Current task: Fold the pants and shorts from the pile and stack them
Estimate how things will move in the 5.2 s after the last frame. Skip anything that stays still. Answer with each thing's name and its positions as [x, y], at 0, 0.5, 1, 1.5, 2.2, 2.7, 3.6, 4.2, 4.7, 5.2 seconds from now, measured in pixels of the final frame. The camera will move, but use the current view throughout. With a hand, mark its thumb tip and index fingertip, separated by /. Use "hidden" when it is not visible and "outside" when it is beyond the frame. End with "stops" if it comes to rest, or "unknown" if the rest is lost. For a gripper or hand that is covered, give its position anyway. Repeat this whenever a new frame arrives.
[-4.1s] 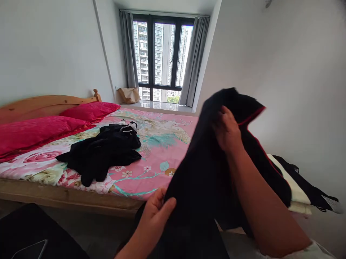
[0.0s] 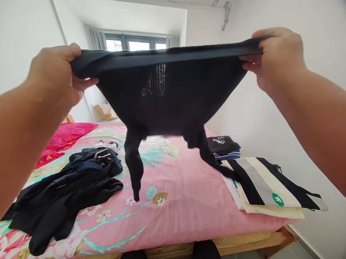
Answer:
black cardigan with red trim: [167, 94] [168, 200] [174, 256] outside outside outside outside outside outside outside
left hand: [84, 62]/[87, 67] [136, 229]/[132, 237] unknown
right hand: [260, 51]/[254, 47] [220, 225]/[212, 217] outside outside outside outside outside outside outside outside

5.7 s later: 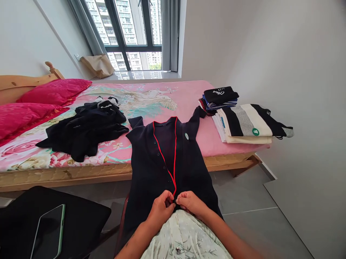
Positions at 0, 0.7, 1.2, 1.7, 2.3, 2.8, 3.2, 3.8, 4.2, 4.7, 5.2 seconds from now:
left hand: [172, 205]/[173, 202] [171, 209]/[176, 211] [167, 184]/[172, 183] [168, 184]/[170, 183] [170, 184]/[170, 184] [170, 185]/[170, 183] [170, 183]/[169, 181] [170, 185]/[170, 183] [165, 177]/[167, 177] [162, 168]/[166, 167] [166, 167]/[166, 166]
right hand: [177, 201]/[178, 203] [171, 182]/[176, 175] [177, 182]/[176, 184] [177, 181]/[177, 183] [176, 184]/[177, 186] [176, 184]/[176, 185] [175, 186]/[175, 186] [174, 173]/[175, 178] [170, 166]/[173, 166] [174, 169]/[174, 167] [173, 167]/[172, 168]

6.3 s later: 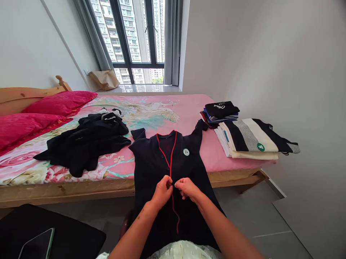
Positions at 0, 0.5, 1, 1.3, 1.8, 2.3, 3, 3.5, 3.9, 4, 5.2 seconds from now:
black cardigan with red trim: [173, 187] [171, 185] [170, 183] [170, 180] [168, 176] [166, 165] [165, 165] [166, 168] [167, 171] [167, 170] [167, 167]
left hand: [171, 187]/[171, 184] [165, 173]/[167, 171] [165, 171]/[169, 168] [164, 171]/[167, 168] [161, 172]/[165, 169] [167, 166]/[164, 167] [170, 167]/[163, 167] [167, 168]/[163, 166] [165, 167]/[165, 165] [163, 163]/[164, 160] [166, 154]/[166, 154]
right hand: [176, 185]/[176, 187] [173, 166]/[172, 167] [170, 170]/[174, 167] [172, 172]/[174, 166] [172, 171]/[173, 166] [172, 165]/[169, 166] [169, 168]/[169, 169] [170, 168]/[168, 168] [170, 161]/[171, 163] [169, 156]/[169, 158] [170, 152]/[169, 155]

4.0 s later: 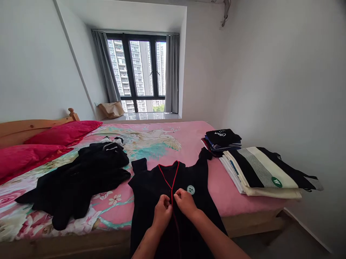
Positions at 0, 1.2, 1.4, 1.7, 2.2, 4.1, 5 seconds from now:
black cardigan with red trim: [175, 216] [174, 211] [174, 211] [174, 212] [174, 213] [171, 207] [172, 200]
left hand: [169, 205]/[170, 202] [172, 192]/[172, 192] [172, 192]/[171, 192] [173, 192]/[172, 191] [171, 193]/[171, 190] [107, 185]/[95, 182] [143, 176]/[143, 173]
right hand: [176, 195]/[175, 198] [176, 190]/[175, 192] [176, 192]/[175, 193] [175, 195]/[175, 195] [175, 192]/[176, 193] [178, 191]/[178, 193] [196, 164]/[191, 159]

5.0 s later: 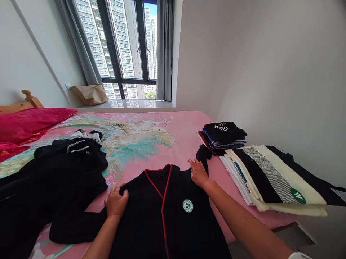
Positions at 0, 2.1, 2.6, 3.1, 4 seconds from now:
black cardigan with red trim: [164, 222] [44, 137] [158, 195] [177, 209] [171, 218]
right hand: [194, 170]/[188, 163] [208, 3]/[199, 31] [227, 92]/[222, 98] [258, 217]/[253, 211] [229, 214]/[222, 208]

